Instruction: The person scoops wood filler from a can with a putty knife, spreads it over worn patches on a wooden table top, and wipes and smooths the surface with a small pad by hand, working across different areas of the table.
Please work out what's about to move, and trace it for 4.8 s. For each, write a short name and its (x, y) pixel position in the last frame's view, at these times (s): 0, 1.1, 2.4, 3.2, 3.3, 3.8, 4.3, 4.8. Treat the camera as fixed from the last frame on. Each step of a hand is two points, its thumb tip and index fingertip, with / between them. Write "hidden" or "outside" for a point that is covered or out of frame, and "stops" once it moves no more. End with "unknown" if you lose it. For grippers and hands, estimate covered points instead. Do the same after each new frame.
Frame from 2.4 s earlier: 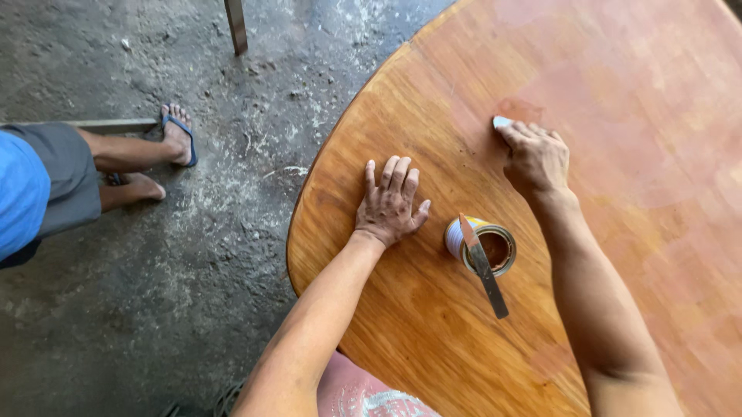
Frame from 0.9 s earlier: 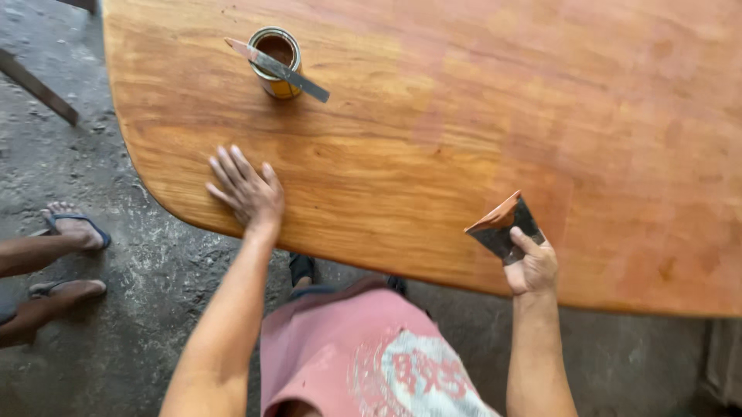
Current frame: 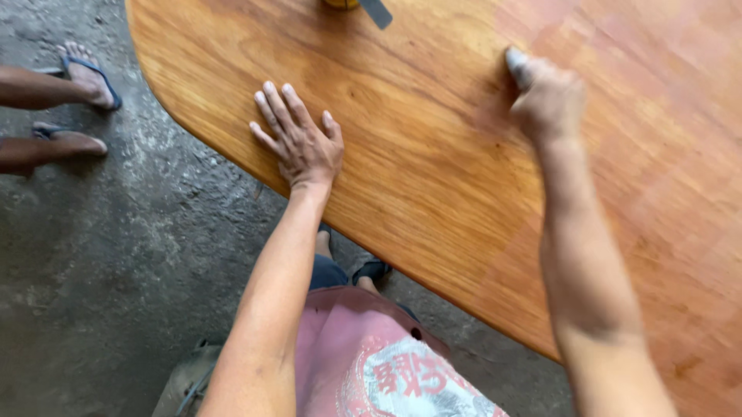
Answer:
flat metal scraper blade: (517, 64) (531, 145) (462, 181) (451, 220) (444, 266) (445, 270) (472, 200) (510, 214)
left hand: (326, 115)/(283, 85) (323, 104)/(281, 75) (325, 96)/(282, 68) (321, 96)/(280, 70) (320, 97)/(280, 71) (319, 95)/(279, 67) (316, 95)/(272, 65) (312, 94)/(269, 64)
right hand: (526, 72)/(514, 52) (537, 153)/(525, 157) (473, 191)/(457, 176) (467, 230)/(455, 218) (443, 280)/(438, 263) (449, 292)/(442, 272) (485, 215)/(472, 197) (519, 225)/(511, 209)

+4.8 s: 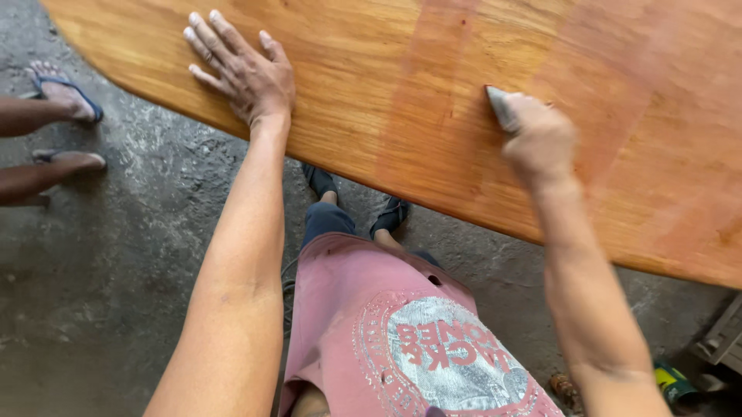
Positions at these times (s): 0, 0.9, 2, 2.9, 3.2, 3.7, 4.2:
flat metal scraper blade: (501, 107) (474, 229) outside (445, 156) outside (609, 113) (589, 66)
left hand: (262, 34)/(207, 11) (258, 38)/(202, 14) (268, 41)/(212, 17) (282, 47)/(227, 24) (277, 43)/(223, 20) (267, 44)/(214, 22) (269, 48)/(214, 25)
right hand: (514, 116)/(501, 100) (487, 241)/(472, 222) (507, 7)/outside (463, 165)/(442, 148) outside (607, 103)/(594, 103) (585, 63)/(582, 62)

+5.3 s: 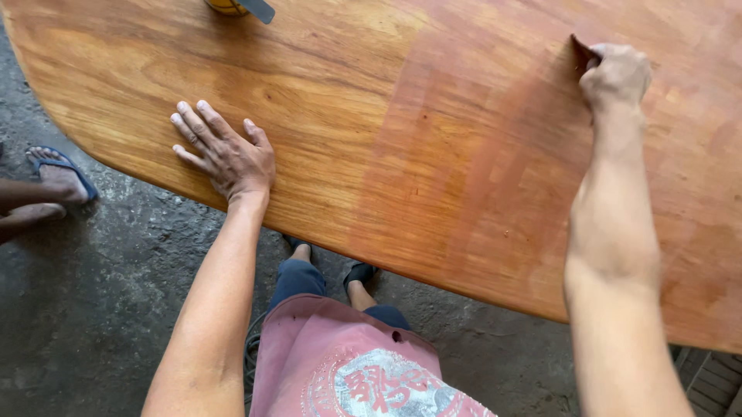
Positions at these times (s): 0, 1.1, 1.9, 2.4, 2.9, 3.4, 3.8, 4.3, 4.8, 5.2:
flat metal scraper blade: (583, 56) (495, 265) (507, 138) (438, 242) (417, 303) (418, 342) (411, 308) (399, 144) (392, 185) (415, 156)
open yellow can of wood filler: (227, 6) (227, 6) (227, 6) (227, 6) outside outside outside outside stops
long narrow metal putty knife: (255, 7) (255, 7) (255, 7) (255, 7) outside outside outside outside outside hidden
left hand: (250, 123)/(196, 100) (240, 120)/(187, 96) (254, 115)/(196, 92) (286, 146)/(245, 107) (300, 26)/outside outside outside outside (326, 66)/(341, 0) (52, 5)/outside
right hand: (593, 59)/(580, 53) (512, 269)/(503, 261) (514, 146)/(510, 152) (437, 245)/(448, 238) (413, 308)/(422, 307) (414, 351)/(423, 350) (406, 316)/(419, 312) (398, 151)/(403, 140) (393, 189)/(396, 181) (415, 158)/(420, 145)

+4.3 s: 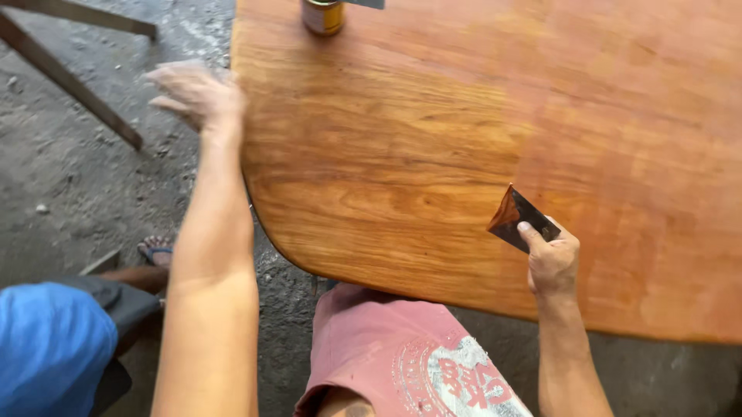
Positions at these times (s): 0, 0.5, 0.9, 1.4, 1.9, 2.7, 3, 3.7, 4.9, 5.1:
flat metal scraper blade: (521, 220) (505, 249) (524, 224) (461, 99) (447, 101) (585, 106) (576, 95) (537, 83) (571, 95) (564, 126)
left hand: (236, 68)/(171, 56) (436, 164)/(443, 117) (230, 157)/(182, 158) (322, 177)/(269, 169) (321, 179)/(267, 172) stops
right hand: (522, 226)/(523, 216) (509, 252)/(507, 244) (525, 226)/(525, 214) (463, 112)/(460, 85) (460, 97)/(456, 97) (578, 102)/(590, 103) (568, 83)/(574, 84) (555, 82)/(553, 82) (575, 96)/(571, 94) (558, 122)/(555, 114)

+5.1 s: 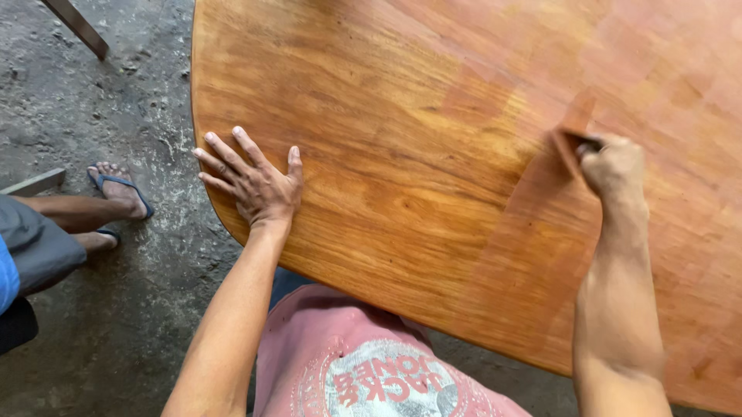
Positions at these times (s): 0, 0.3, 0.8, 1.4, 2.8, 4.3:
flat metal scraper blade: (575, 148) (515, 139) (467, 183) (445, 206) (481, 341) (470, 245)
left hand: (294, 150)/(232, 127) (294, 150)/(231, 126) (295, 146)/(232, 123) (295, 138)/(229, 117) (229, 304)/(215, 282) (287, 173)/(232, 167)
right hand: (571, 142)/(570, 133) (529, 129)/(521, 120) (482, 184)/(468, 168) (454, 212)/(438, 196) (482, 348)/(488, 335) (476, 259)/(471, 236)

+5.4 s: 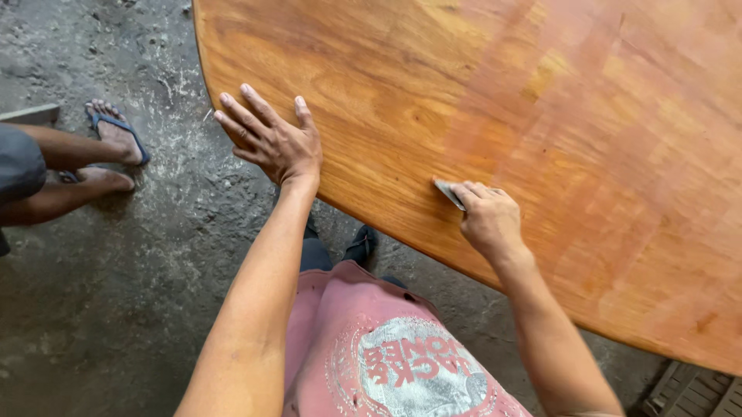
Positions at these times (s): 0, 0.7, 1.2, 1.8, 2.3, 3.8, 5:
flat metal scraper blade: (450, 193) (495, 147) (485, 123) (497, 97) (446, 167) (433, 256) (449, 264)
right hand: (473, 198)/(459, 186) (517, 146)/(505, 129) (504, 123)/(489, 106) (522, 86)/(505, 71) (448, 174)/(443, 165) (441, 270)/(426, 253) (458, 273)/(444, 249)

